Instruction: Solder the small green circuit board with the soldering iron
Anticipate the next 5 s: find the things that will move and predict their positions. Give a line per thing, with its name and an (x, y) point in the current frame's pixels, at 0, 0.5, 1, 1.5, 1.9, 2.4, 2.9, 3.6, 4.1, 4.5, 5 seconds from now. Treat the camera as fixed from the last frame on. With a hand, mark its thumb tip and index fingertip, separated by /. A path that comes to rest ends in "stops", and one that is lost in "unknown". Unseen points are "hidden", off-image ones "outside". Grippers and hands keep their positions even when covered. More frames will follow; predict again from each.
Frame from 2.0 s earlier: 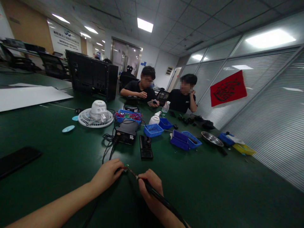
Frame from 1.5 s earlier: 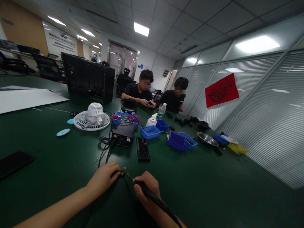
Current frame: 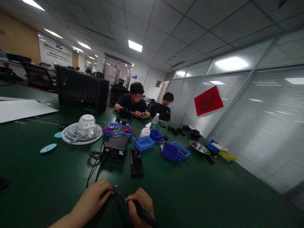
black soldering iron: (135, 207) (135, 205) (136, 205) (137, 205) (136, 204) (139, 202) (141, 198) (141, 200) (140, 203) (140, 203) (138, 199)
right hand: (132, 202)/(129, 205) (132, 201)/(128, 204) (132, 201)/(129, 204) (132, 200)/(129, 202) (132, 199)/(129, 203) (133, 196)/(130, 201) (134, 191)/(131, 196) (135, 194)/(132, 197) (135, 199)/(132, 202) (135, 199)/(132, 200) (132, 198)/(132, 193)

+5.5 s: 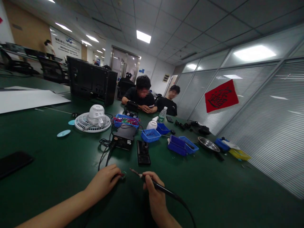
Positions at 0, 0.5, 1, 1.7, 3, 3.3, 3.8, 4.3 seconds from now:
right hand: (146, 175)/(142, 177) (142, 179)/(142, 176) (145, 176)/(143, 173) (149, 172)/(144, 178) (142, 178)/(141, 180) (143, 179)/(141, 182) (147, 177)/(146, 181) (143, 180)/(142, 184)

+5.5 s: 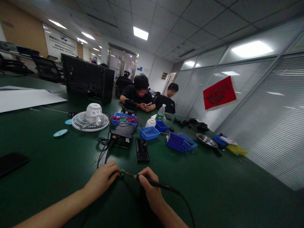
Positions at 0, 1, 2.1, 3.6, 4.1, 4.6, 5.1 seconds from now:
black soldering iron: (147, 181) (150, 176) (148, 177) (149, 183) (147, 185) (145, 188) (143, 188)
right hand: (141, 176)/(140, 179) (143, 172)/(142, 175) (141, 173)/(140, 176) (143, 178)/(142, 180) (141, 181)/(140, 184) (139, 184)/(137, 187) (138, 185)/(136, 188)

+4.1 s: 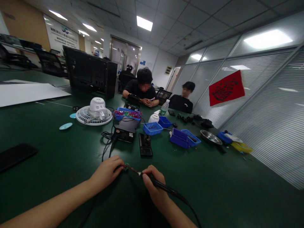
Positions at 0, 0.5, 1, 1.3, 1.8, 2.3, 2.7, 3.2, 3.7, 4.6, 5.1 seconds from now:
black soldering iron: (151, 179) (148, 181) (146, 182) (147, 181) (147, 184) (146, 183) (145, 184) (144, 186) (144, 186) (149, 179) (149, 179)
right hand: (144, 175)/(143, 178) (142, 178)/(141, 180) (142, 178)/(140, 181) (142, 178)/(141, 181) (142, 180)/(141, 182) (142, 179)/(141, 182) (141, 181)/(140, 184) (140, 182)/(138, 184) (139, 183)/(137, 185) (143, 175)/(142, 178) (143, 175)/(142, 177)

